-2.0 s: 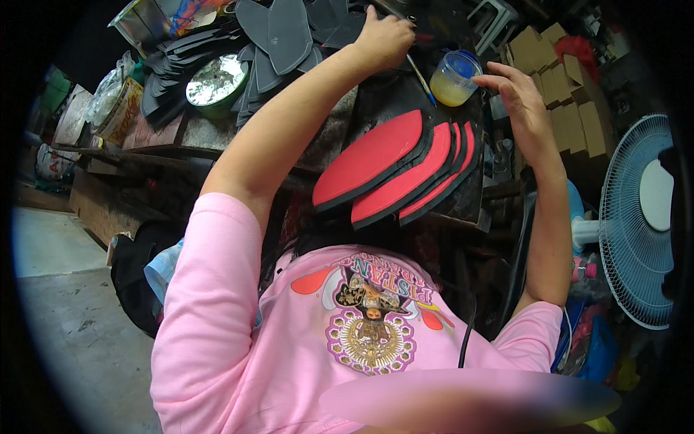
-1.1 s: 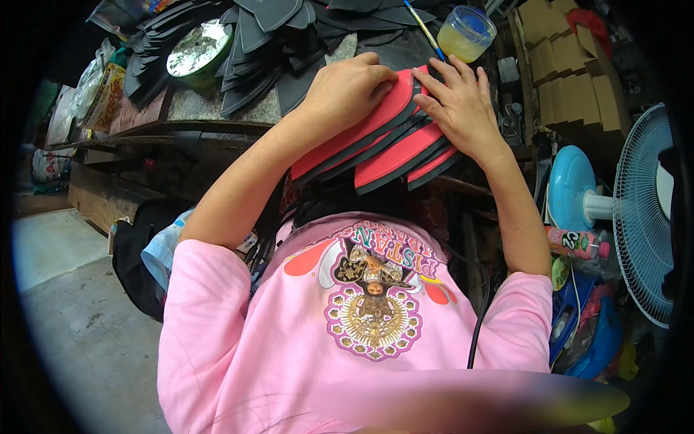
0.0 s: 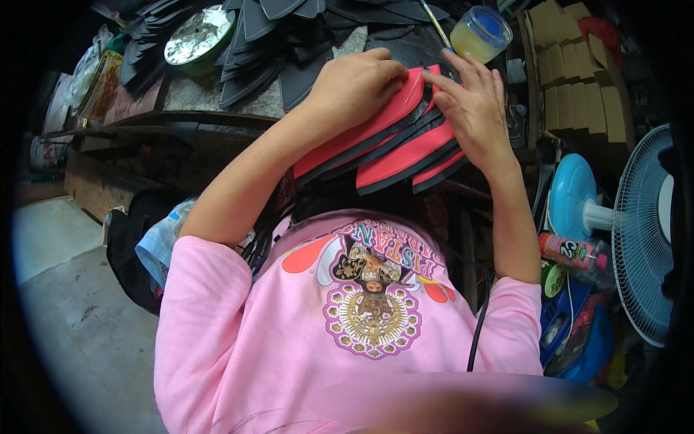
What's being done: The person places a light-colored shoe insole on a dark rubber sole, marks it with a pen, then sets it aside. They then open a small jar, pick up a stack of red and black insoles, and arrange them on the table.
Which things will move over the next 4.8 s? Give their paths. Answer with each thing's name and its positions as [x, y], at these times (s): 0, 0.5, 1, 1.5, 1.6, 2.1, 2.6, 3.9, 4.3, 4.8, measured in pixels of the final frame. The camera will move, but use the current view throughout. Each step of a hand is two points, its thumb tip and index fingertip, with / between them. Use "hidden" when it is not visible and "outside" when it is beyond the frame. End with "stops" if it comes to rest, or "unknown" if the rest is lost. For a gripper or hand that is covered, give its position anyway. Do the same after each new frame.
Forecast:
red insole piece with black edge: [356, 130] [352, 136] [357, 130] [370, 129] stops
red insole piece with black edge: hidden hidden hidden hidden hidden outside [190, 52] [360, 99] [351, 93] [353, 95]
left hand: [396, 85]/[402, 74] [397, 86]/[402, 74] [393, 85]/[397, 75] [390, 66]/[389, 55] [389, 55]/[390, 42] outside unknown
right hand: [425, 98]/[429, 73] [402, 150]/[409, 112] [412, 125]/[421, 96] [444, 118]/[447, 105] [446, 115]/[448, 103] [493, 46]/[493, 33] [481, 26]/[468, 14] [405, 104]/[414, 71] [375, 166]/[383, 116] [391, 118]/[408, 71]

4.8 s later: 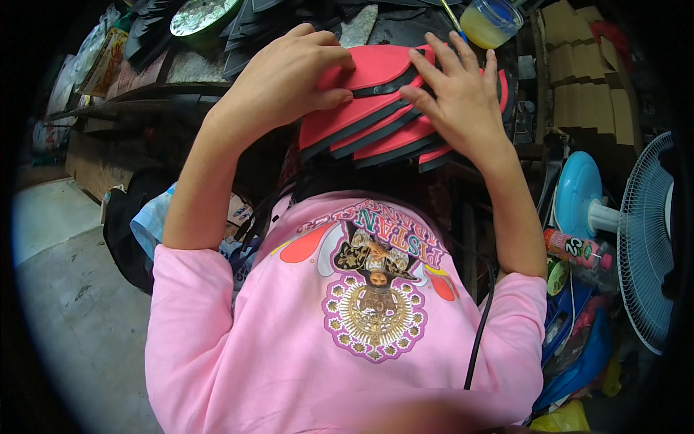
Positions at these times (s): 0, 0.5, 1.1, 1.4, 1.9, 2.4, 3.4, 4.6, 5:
left hand: [339, 95]/[342, 65] [340, 96]/[343, 65] [372, 87]/[366, 51] [396, 37]/[389, 4] outside unknown
right hand: [399, 96]/[418, 51] [416, 70]/[437, 46] [477, 79]/[474, 64] [481, 78]/[476, 63] [486, 69]/[480, 59] [507, 68]/[502, 53] [541, 12]/[524, 8] [404, 51]/[406, 26] [365, 145]/[392, 79]

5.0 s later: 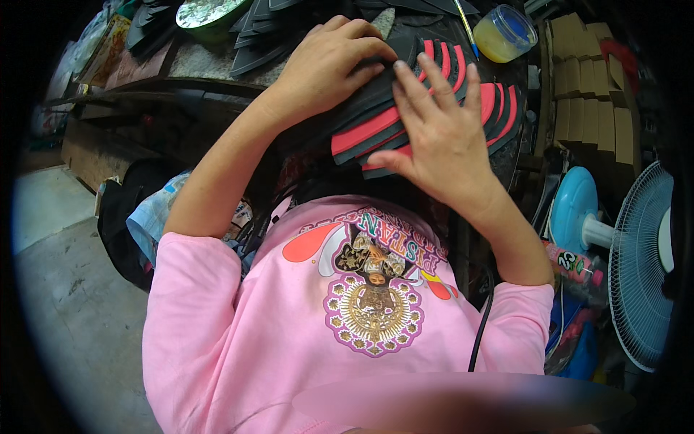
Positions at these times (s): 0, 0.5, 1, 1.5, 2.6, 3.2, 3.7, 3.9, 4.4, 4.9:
black insole piece: [345, 106] [362, 93] [353, 102] [347, 105] [339, 92] stops
stack of red and black insoles: hidden hidden hidden hidden hidden hidden hidden hidden outside [440, 84]
left hand: [373, 69]/[388, 56] [376, 68]/[388, 56] [379, 69]/[388, 57] [375, 68]/[389, 55] [395, 41]/[408, 20] outside outside unknown
right hand: [372, 154]/[404, 88] [507, 15]/[509, 8] [569, 12]/outside [423, 68]/[422, 46] [538, 38]/[532, 24] outside/[516, 11] [560, 50]/[544, 22] [582, 58]/[569, 15] [484, 39]/outside [514, 91]/[551, 17]

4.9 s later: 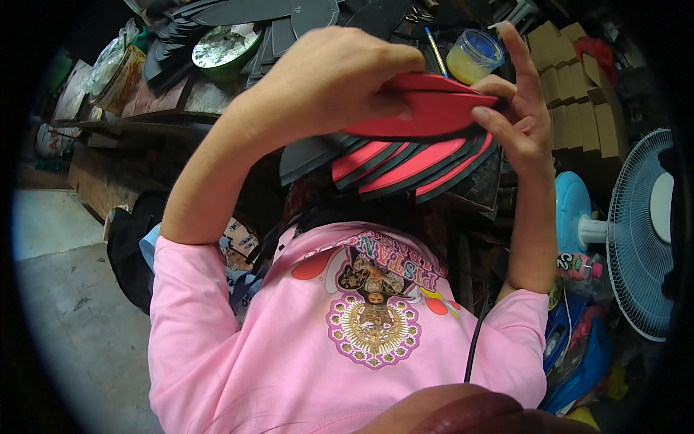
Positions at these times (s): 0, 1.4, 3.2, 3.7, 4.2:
stack of red and black insoles: [418, 111] [369, 127] [366, 126] [372, 133] [366, 135]
left hand: [392, 110]/[403, 71] [394, 71]/[404, 57] [391, 88]/[394, 60] [404, 102]/[420, 60] [395, 101]/[423, 65]
right hand: [482, 107]/[505, 33] [467, 161]/[429, 102] [503, 26]/[489, 26] [503, 115]/[453, 69] [496, 125]/[438, 68]

